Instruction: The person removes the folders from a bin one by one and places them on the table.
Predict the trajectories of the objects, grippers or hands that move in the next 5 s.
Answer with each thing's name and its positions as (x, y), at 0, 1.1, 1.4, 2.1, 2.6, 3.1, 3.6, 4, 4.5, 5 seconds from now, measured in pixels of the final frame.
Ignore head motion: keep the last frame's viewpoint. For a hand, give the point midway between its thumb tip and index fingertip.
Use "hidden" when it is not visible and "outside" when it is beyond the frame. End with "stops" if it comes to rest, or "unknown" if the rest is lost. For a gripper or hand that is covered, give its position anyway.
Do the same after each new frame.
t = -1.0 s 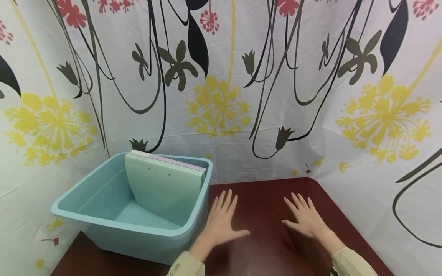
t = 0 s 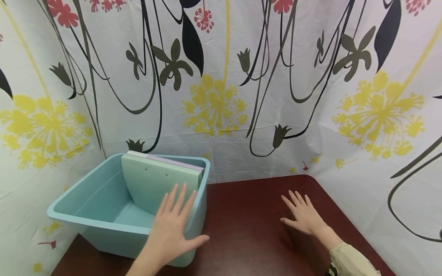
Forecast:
left hand: (206, 213) (97, 216) (77, 214) (72, 215) stops

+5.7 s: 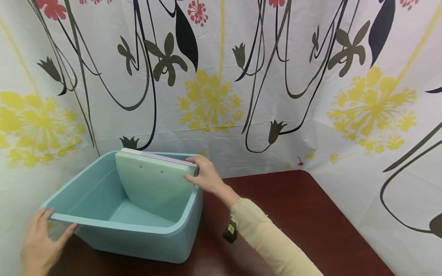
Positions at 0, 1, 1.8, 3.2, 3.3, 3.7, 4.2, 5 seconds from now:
mint green folder: (155, 185) (154, 185) (154, 185) (156, 138) (161, 136) (182, 128) (206, 129) (245, 145)
right hand: (188, 167) (182, 172) (178, 171) (213, 144) (217, 144) (238, 147) (266, 154) (298, 169)

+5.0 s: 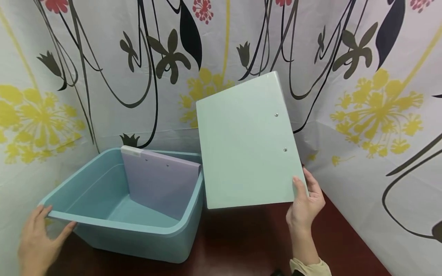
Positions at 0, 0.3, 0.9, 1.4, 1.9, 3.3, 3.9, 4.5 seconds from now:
mint green folder: (249, 146) (252, 156) (251, 176) (245, 189) (241, 197) (233, 208) (232, 211) (232, 212)
right hand: (303, 172) (304, 180) (297, 193) (287, 202) (281, 207) (270, 213) (269, 218) (269, 225)

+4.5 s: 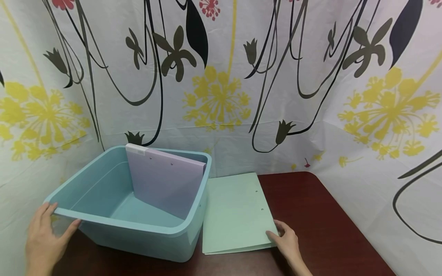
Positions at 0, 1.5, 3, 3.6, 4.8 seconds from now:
mint green folder: (237, 213) (228, 216) stops
right hand: (274, 226) (263, 199) (212, 165) (199, 163) (192, 166)

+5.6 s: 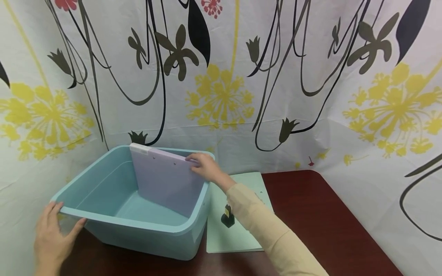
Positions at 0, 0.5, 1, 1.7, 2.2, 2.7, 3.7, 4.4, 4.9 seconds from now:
lavender folder: (168, 180) (167, 172) (165, 151) (180, 114) (199, 104) (223, 108) (273, 149) (297, 178) (301, 189)
right hand: (192, 164) (193, 157) (201, 143) (231, 129) (255, 129) (278, 135) (324, 169) (343, 189) (346, 196)

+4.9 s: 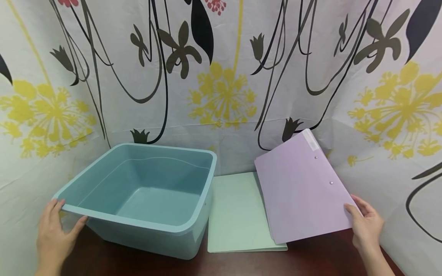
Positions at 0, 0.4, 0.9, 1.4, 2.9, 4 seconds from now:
lavender folder: (304, 190) (301, 199) (300, 204) (301, 207) stops
left hand: (78, 206) (78, 206) (77, 207) (77, 206) (78, 207) (113, 206)
right hand: (351, 198) (349, 205) (347, 210) (343, 217) (349, 214) (336, 211)

